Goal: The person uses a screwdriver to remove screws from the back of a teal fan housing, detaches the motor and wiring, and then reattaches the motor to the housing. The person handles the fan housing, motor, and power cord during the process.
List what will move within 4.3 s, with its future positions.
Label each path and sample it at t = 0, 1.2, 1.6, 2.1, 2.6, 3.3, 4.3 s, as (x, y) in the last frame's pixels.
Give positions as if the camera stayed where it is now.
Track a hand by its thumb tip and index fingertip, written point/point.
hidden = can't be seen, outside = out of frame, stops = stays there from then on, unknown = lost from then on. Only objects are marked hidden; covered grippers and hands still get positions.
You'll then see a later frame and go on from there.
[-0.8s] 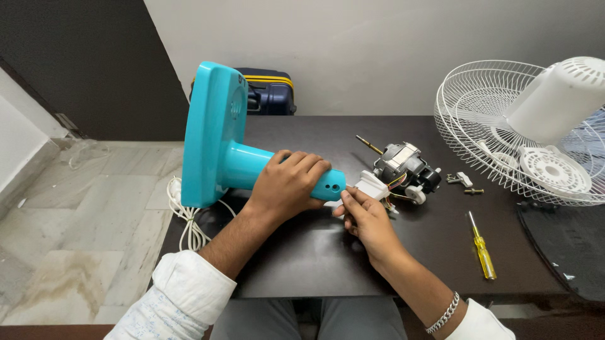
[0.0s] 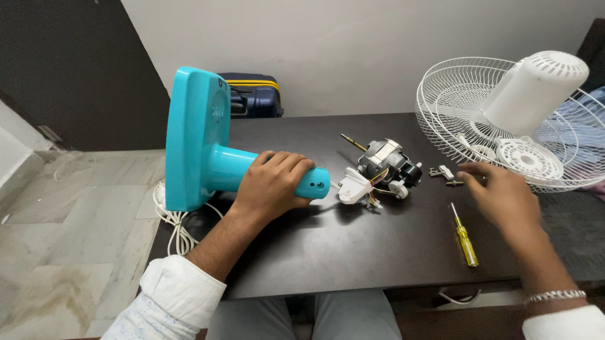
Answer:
white wing-knob bolt: (444, 172) (444, 144) (324, 192) (320, 179) (307, 186) (314, 184) (312, 187)
right hand: (462, 178)/(464, 173) (448, 155)/(453, 138) (340, 205)/(338, 194) (331, 190)/(332, 183) (321, 201)/(316, 190) (322, 197)/(325, 191) (319, 203)/(336, 180)

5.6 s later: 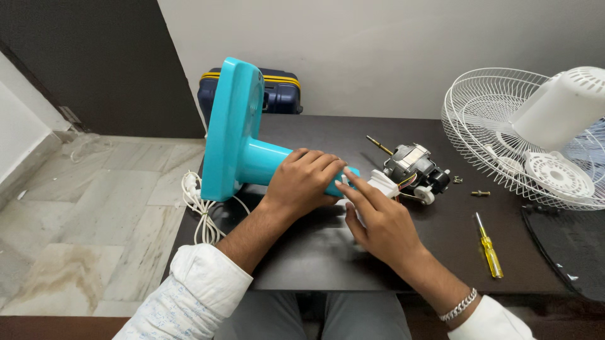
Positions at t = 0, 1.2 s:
right hand: (347, 208)/(342, 184) (339, 198)/(342, 185)

